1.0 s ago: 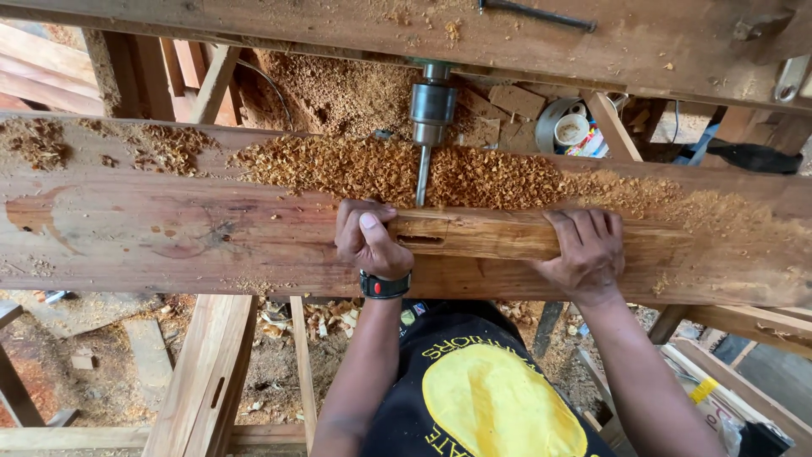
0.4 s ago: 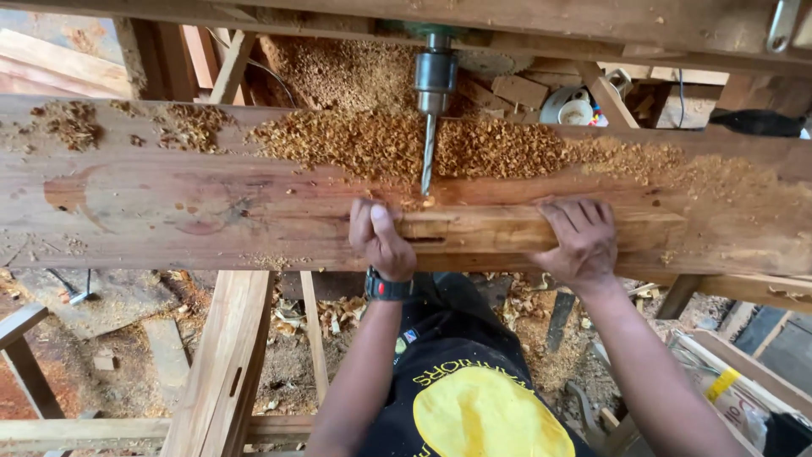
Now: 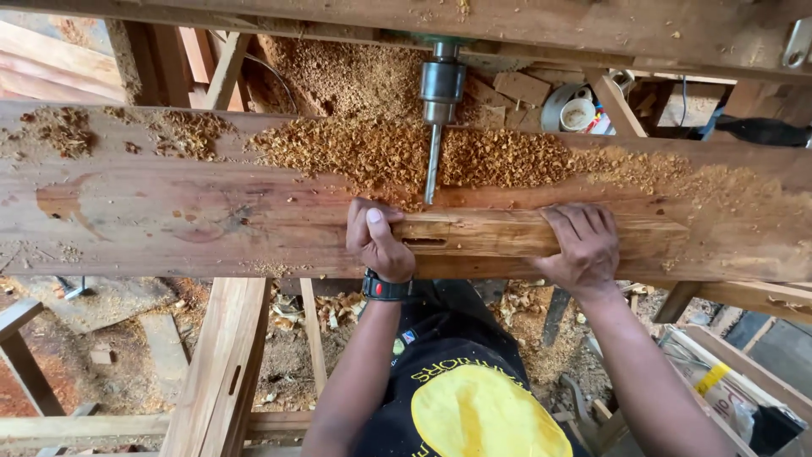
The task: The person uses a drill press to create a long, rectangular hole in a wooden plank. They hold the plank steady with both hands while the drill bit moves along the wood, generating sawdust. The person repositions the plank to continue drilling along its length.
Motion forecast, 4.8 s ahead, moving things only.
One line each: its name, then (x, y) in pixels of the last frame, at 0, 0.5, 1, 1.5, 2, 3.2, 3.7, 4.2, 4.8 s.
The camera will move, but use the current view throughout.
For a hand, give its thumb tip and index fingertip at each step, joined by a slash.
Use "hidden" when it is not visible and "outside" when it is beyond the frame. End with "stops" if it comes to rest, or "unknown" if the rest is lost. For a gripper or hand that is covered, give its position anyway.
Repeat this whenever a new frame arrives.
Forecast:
light brown wooden plank with a slot: (533, 234) (532, 227) (534, 222) (534, 215) (538, 212) (526, 229) stops
left hand: (371, 213)/(403, 225) (364, 211)/(402, 216) (367, 211)/(403, 212) (368, 198)/(405, 199) (372, 186)/(407, 195) (363, 195)/(390, 214) (364, 196)/(390, 214) (359, 196)/(387, 216) (357, 196)/(386, 208)
right hand: (526, 241)/(541, 214) (524, 235)/(543, 212) (523, 226)/(545, 202) (527, 222)/(548, 199) (529, 218)/(549, 195) (526, 234)/(548, 211) (528, 234)/(548, 213) (523, 234)/(546, 211) (507, 254)/(550, 205)

